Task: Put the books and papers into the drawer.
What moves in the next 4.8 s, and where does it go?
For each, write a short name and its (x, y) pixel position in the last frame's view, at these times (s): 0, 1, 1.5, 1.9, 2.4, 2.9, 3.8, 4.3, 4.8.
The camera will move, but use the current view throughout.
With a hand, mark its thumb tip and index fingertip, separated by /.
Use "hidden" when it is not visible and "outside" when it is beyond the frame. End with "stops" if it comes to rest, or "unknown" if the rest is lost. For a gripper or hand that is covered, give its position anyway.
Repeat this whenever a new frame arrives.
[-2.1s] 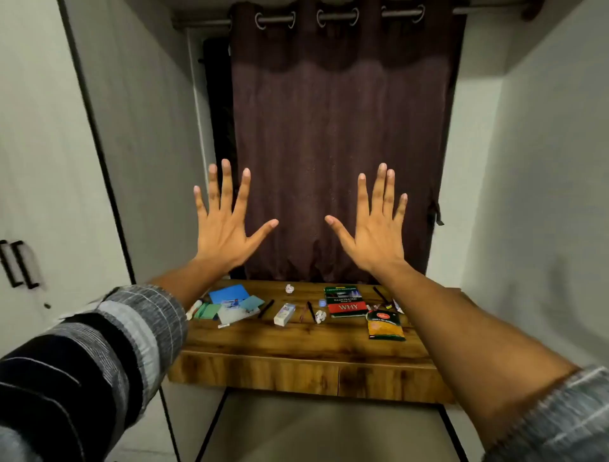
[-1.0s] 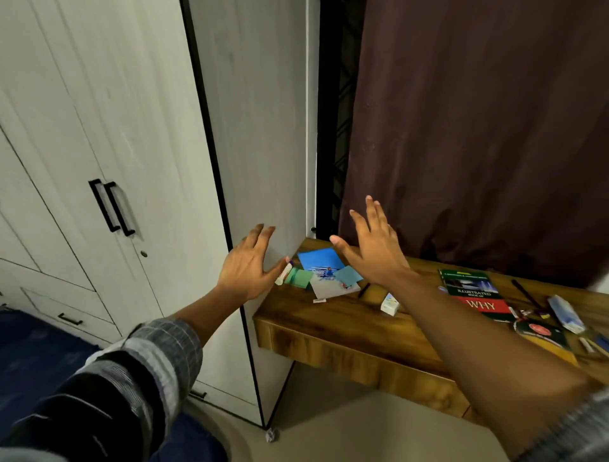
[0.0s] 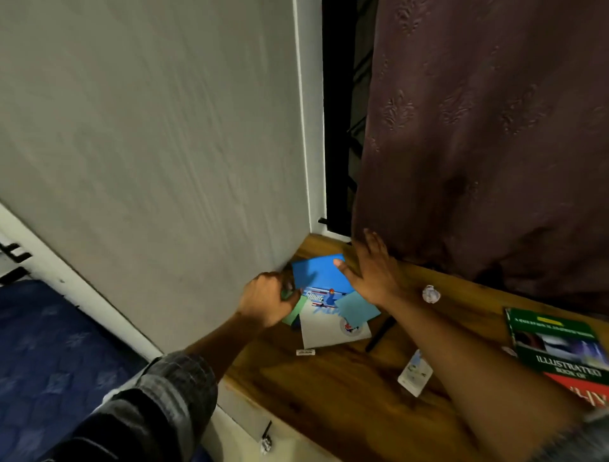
blue and white skiing notebook: (326, 300) (328, 305) (334, 296) (343, 266) (331, 241) (351, 332) (352, 370) stops
left hand: (302, 292)/(288, 291) (320, 275)/(306, 287) (312, 265)/(305, 269) (317, 234)/(318, 240) (311, 203)/(316, 206) (325, 284)/(332, 284) (334, 324)/(333, 319) (281, 368)/(281, 377) (246, 438)/(252, 456)
right hand: (338, 258)/(355, 241) (334, 285)/(345, 280) unknown

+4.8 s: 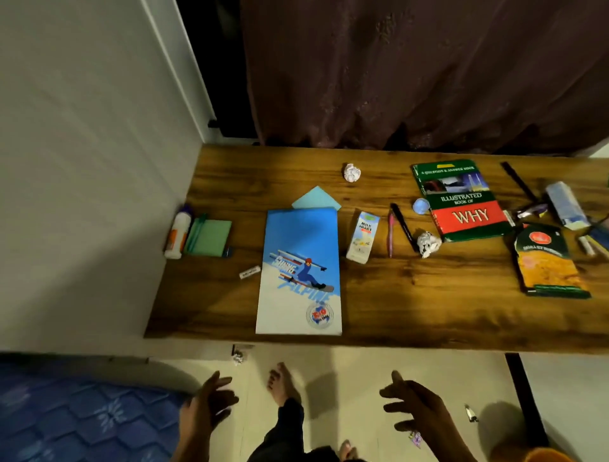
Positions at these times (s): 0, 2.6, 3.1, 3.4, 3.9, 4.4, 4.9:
blue and white skiing notebook: (301, 270) (301, 270) (301, 270) (301, 270) (301, 274) (301, 278) (292, 322)

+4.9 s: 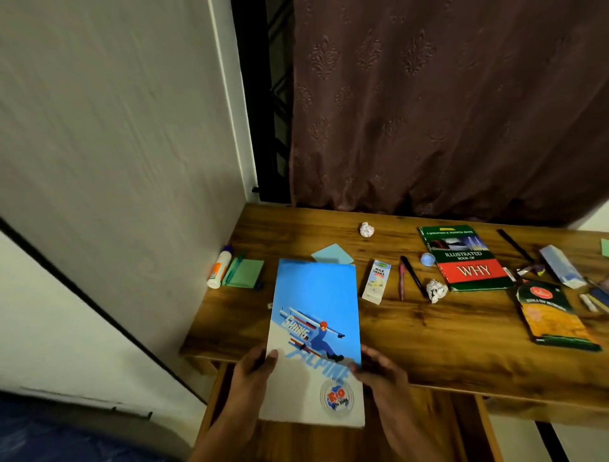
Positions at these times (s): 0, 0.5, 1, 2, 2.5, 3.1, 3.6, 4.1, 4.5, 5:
blue and white skiing notebook: (315, 337) hidden hidden (263, 415) stops

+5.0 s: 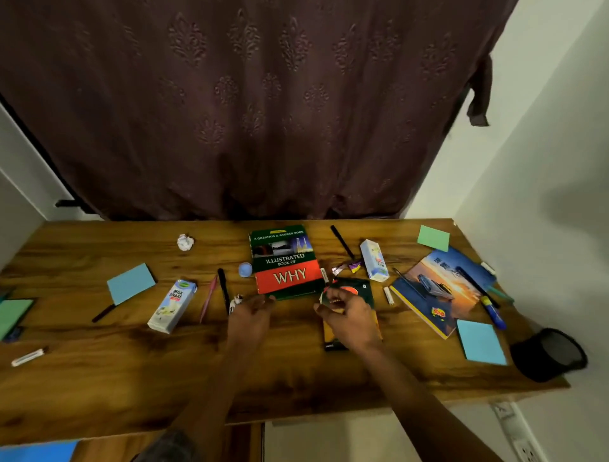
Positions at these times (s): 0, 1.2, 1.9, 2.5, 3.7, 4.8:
green and red WHY book: (285, 261) (290, 251) (235, 304) outside outside outside
left hand: (270, 301)/(271, 300) (268, 252)/(270, 253) (196, 318)/(198, 316) outside outside outside
right hand: (315, 305)/(325, 293) (315, 254)/(317, 257) (270, 300)/(273, 302) outside outside outside

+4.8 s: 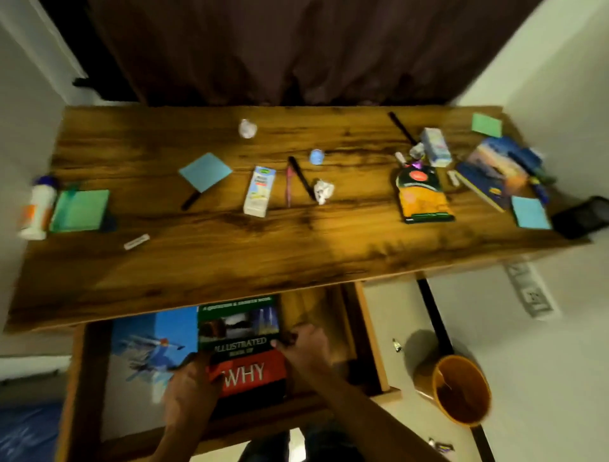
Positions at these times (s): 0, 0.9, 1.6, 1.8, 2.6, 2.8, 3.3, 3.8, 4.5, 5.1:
green and red WHY book: (242, 352) (241, 336) stops
notebook with sunset car cover: (497, 170) (497, 170) (497, 170) (497, 170) (497, 170) (496, 167) (498, 161) (496, 159) (508, 239) (282, 429)
left hand: (223, 374)/(217, 360) (448, 276)/(440, 272) (505, 165)/(499, 167) (493, 154)/(490, 156) (463, 165)/(463, 167) (472, 149)/(465, 147) (478, 140)/(477, 146) (473, 135)/(471, 144) (465, 231)/(479, 232) outside
right hand: (277, 342)/(291, 337) (499, 274)/(490, 277) (539, 182)/(534, 186) (530, 174)/(528, 177) (529, 181)/(528, 178) (527, 182)/(526, 181) (525, 177)/(522, 179) (519, 185)/(520, 184) (521, 249)/(514, 240) (322, 391)/(320, 372)

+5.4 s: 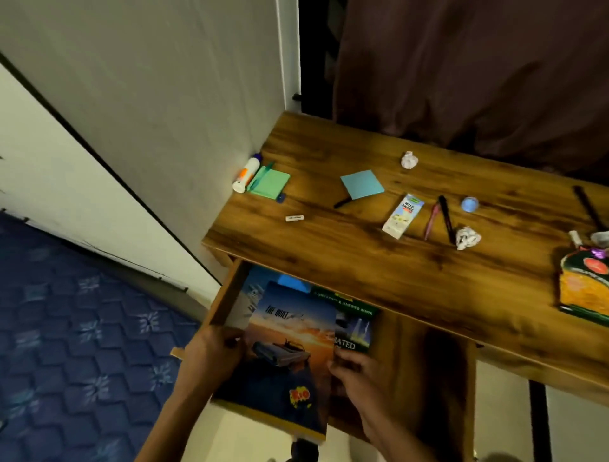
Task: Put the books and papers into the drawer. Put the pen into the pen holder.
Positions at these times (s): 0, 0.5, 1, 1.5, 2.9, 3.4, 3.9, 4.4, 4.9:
notebook with sunset car cover: (284, 354) (268, 312) (259, 308) (262, 305) (284, 309) (284, 309) hidden hidden hidden
wooden desk drawer: (347, 367) (347, 367) (347, 367) (347, 367) hidden (336, 331) (343, 307) (341, 300) (362, 310)
left hand: (240, 342)/(247, 337) (253, 321)/(253, 315) (271, 338)/(250, 324) (262, 352)/(251, 324) unknown
right hand: (325, 365)/(329, 351) (305, 320)/(312, 307) (291, 324)/(287, 322) (280, 356)/(283, 338) unknown

